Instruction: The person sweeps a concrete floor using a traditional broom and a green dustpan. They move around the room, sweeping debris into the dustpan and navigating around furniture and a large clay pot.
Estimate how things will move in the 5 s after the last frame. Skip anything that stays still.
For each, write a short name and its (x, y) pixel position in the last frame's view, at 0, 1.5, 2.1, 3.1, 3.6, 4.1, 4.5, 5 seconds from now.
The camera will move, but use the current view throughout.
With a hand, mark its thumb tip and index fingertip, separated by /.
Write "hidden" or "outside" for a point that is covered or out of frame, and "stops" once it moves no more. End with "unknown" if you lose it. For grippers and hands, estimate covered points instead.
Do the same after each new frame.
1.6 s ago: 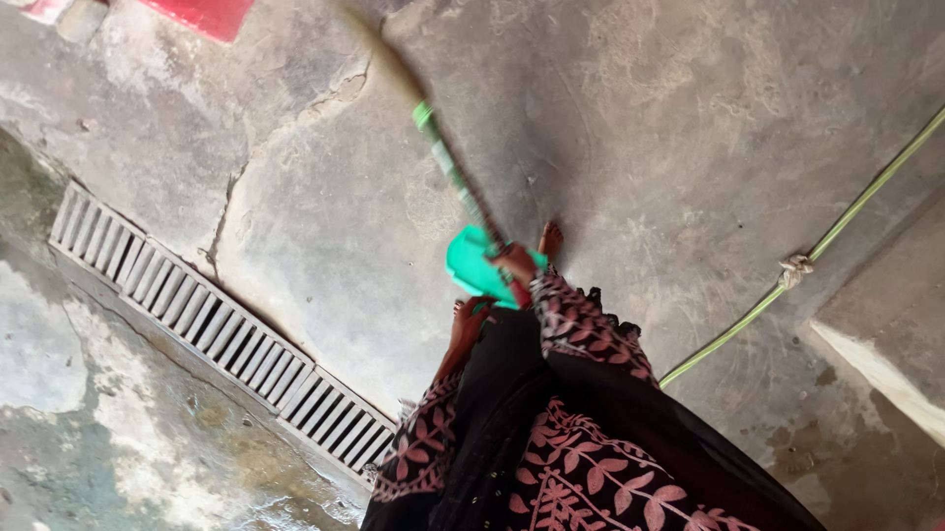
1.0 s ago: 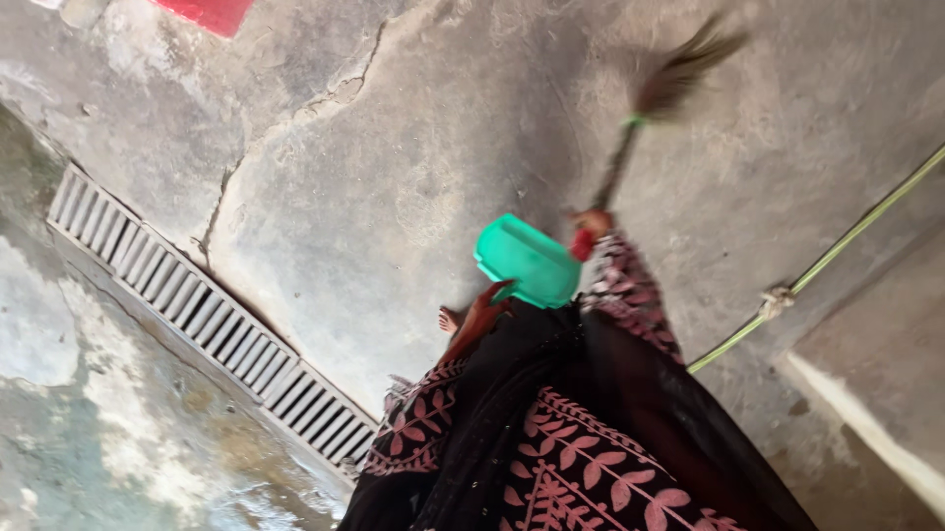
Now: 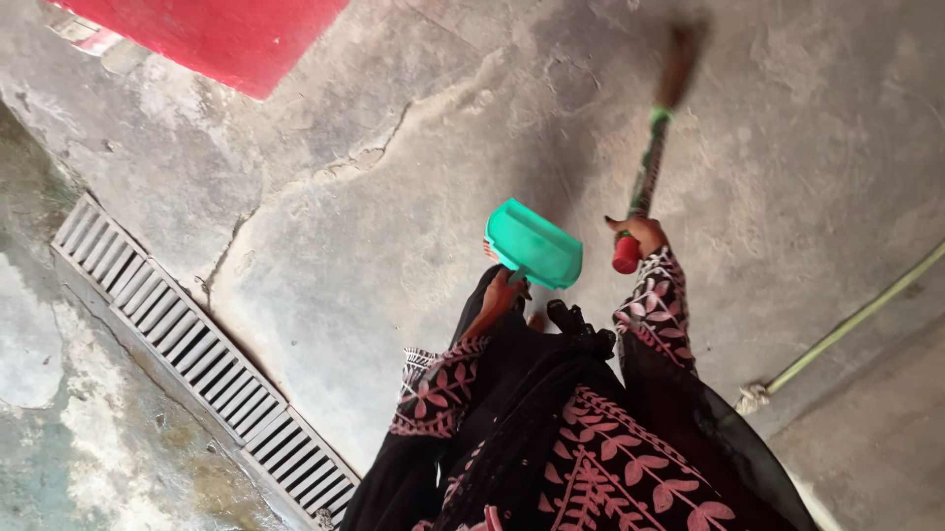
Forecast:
grass broom with green handle: (657, 136) (417, 17) (320, 155) (284, 289) (287, 210) (181, 287) (170, 190) (141, 280)
green plastic dustpan: (533, 246) (478, 137) (440, 215) (400, 336) (348, 295) (280, 281) (250, 261) (214, 280)
left hand: (521, 279)/(520, 273) (493, 163)/(493, 166) (467, 226)/(468, 226) (429, 357)/(430, 352) (375, 317)/(378, 312) (305, 279)/(312, 276) (270, 273)/(280, 269) (235, 284)/(244, 282)
right hand: (601, 218)/(612, 229) (449, 95)/(467, 96) (412, 197)/(418, 192) (374, 309)/(381, 301) (305, 264)/(317, 264) (268, 278)/(271, 277) (228, 239)/(239, 232) (204, 265)/(211, 260)

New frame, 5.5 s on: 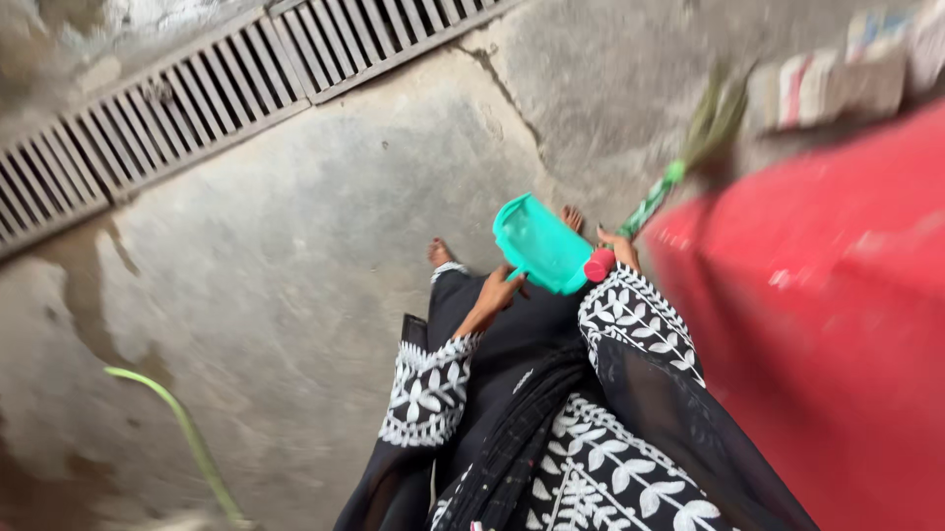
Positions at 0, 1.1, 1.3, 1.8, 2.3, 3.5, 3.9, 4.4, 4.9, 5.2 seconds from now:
grass broom with green handle: (664, 186) (438, 357) (474, 378) (609, 171) (445, 252) outside (336, 144) (565, 25) (447, 9) (314, 79)
green plastic dustpan: (542, 245) (549, 320) (560, 319) (581, 311) (556, 282) (490, 158) (462, 162) (506, 153) (452, 165) (457, 154)
left hand: (523, 279)/(522, 276) (585, 353)/(582, 348) (596, 351)/(588, 347) (609, 338)/(598, 331) (577, 326)/(567, 315) (498, 195)/(493, 193) (476, 213)/(472, 209) (502, 191)/(497, 190) (468, 195)/(468, 194) (451, 207)/(455, 204)
right hand: (591, 229)/(594, 234) (532, 391)/(535, 386) (553, 374)/(562, 373) (605, 202)/(604, 200) (519, 308)/(517, 307) (502, 83)/(498, 81) (429, 190)/(432, 194) (557, 79)/(559, 78) (446, 97)/(440, 112) (387, 172)/(389, 171)

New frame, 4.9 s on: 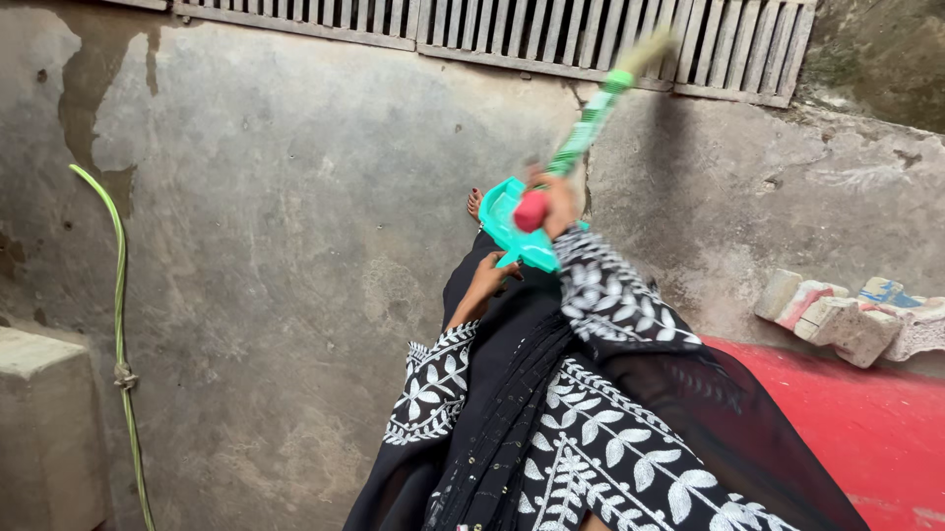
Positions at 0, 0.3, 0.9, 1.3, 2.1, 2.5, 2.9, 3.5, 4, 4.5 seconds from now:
grass broom with green handle: (598, 109) (454, 95) (706, 200) (762, 190) (737, 155) (798, 234) (842, 31) outside outside outside
green plastic dustpan: (517, 229) (525, 220) (573, 229) (596, 252) (605, 189) (642, 156) (721, 93) (834, 78) outside outside
left hand: (515, 264)/(514, 259) (493, 260)/(497, 259) (548, 262)/(545, 253) (569, 279)/(564, 269) (571, 209)/(568, 205) (597, 169)/(596, 167) (687, 107)/(678, 106) (797, 78)/(786, 82) outside outside
right hand: (549, 174)/(536, 181) (464, 210)/(465, 209) (663, 221)/(656, 230) (678, 218)/(674, 227) (669, 187)/(662, 200) (737, 191)/(721, 203) (764, 77)/(756, 87) (865, 109)/(853, 120) outside outside

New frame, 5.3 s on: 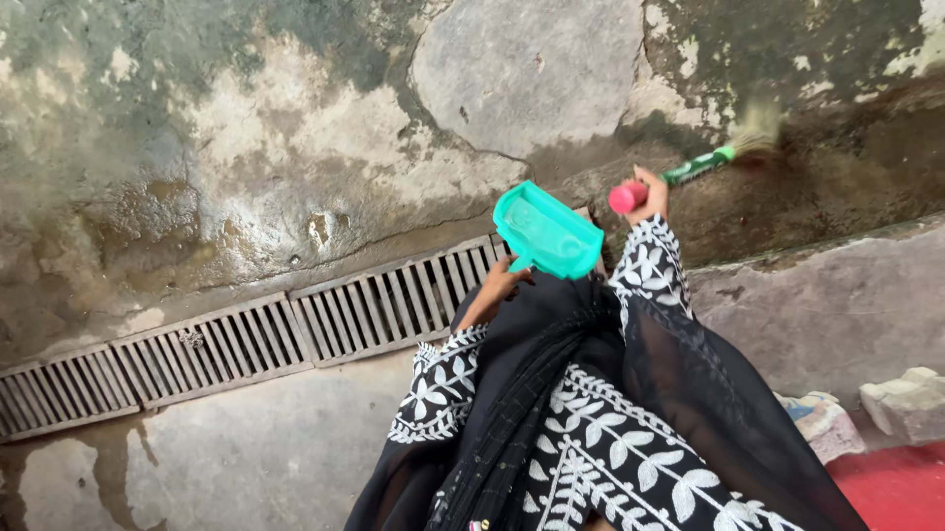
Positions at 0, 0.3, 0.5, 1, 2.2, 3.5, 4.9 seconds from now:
grass broom with green handle: (706, 162) (614, 83) (498, 65) (587, 20) outside outside outside
green plastic dustpan: (548, 232) (522, 207) (530, 182) (503, 96) outside outside outside
left hand: (529, 270)/(525, 260) (519, 245)/(516, 237) (508, 226)/(508, 219) (484, 135)/(486, 130) outside outside outside
right hand: (636, 165)/(639, 174) (540, 159)/(546, 166) (489, 164)/(494, 166) (539, 60)/(539, 69) outside outside outside

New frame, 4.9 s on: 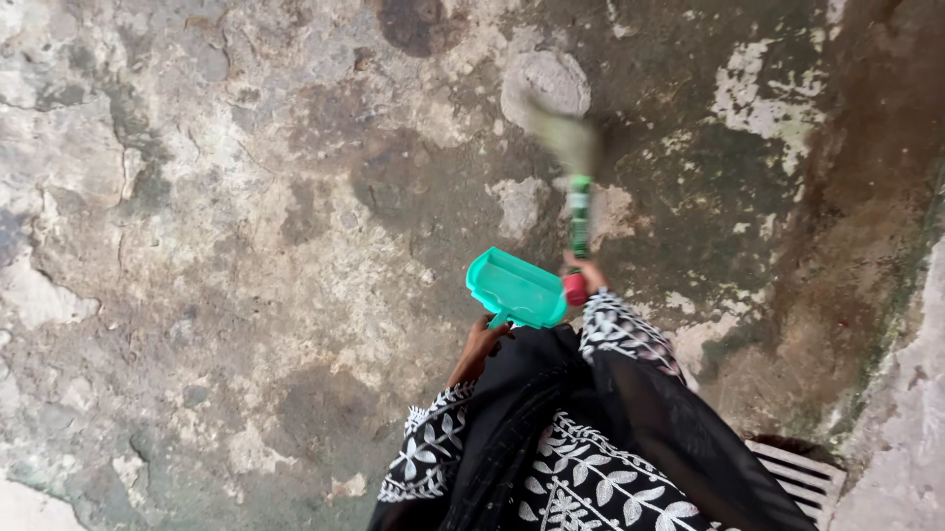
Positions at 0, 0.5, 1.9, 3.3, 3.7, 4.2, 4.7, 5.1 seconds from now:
grass broom with green handle: (579, 202) (681, 171) outside outside outside outside outside outside
green plastic dustpan: (515, 289) (552, 238) (562, 59) outside outside outside outside outside
left hand: (508, 324)/(505, 318) (540, 272)/(536, 266) (549, 79)/(556, 86) outside outside outside outside outside
right hand: (561, 247)/(562, 256) (625, 190)/(623, 200) (588, 25)/(590, 30) outside outside outside outside outside

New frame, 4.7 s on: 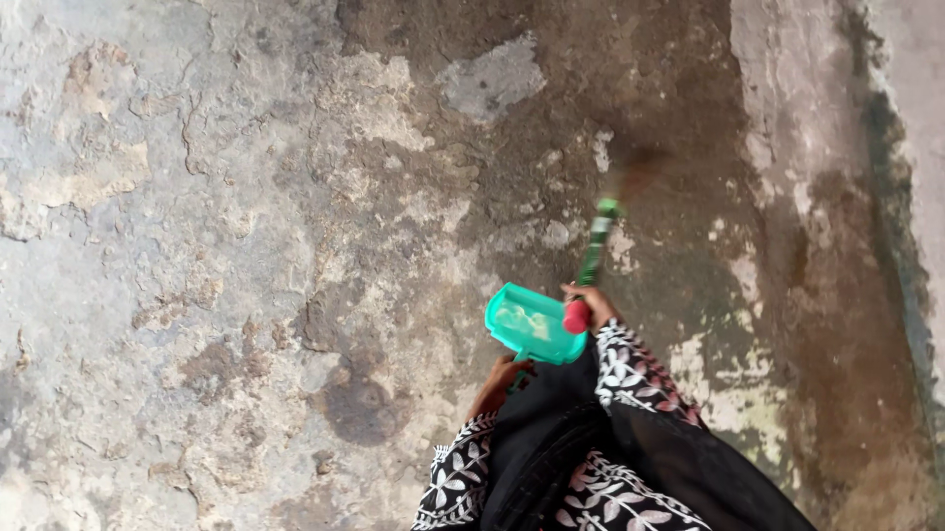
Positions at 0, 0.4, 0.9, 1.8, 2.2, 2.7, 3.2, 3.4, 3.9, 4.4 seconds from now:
grass broom with green handle: (602, 224) (485, 186) (720, 156) (547, 45) (737, 6) outside outside outside outside outside
green plastic dustpan: (533, 324) (535, 266) (615, 227) (569, 112) (601, 72) outside outside outside outside outside
left hand: (532, 358)/(536, 359) (549, 296)/(551, 299) (605, 261)/(604, 262) (582, 136)/(579, 142) (596, 98)/(593, 105) (604, 18)/(600, 28) outside outside outside outside
right hand: (560, 282)/(567, 284) (532, 251)/(537, 256) (684, 195)/(686, 205) (573, 100)/(573, 108) (698, 43)/(699, 53) outside outside outside outside outside

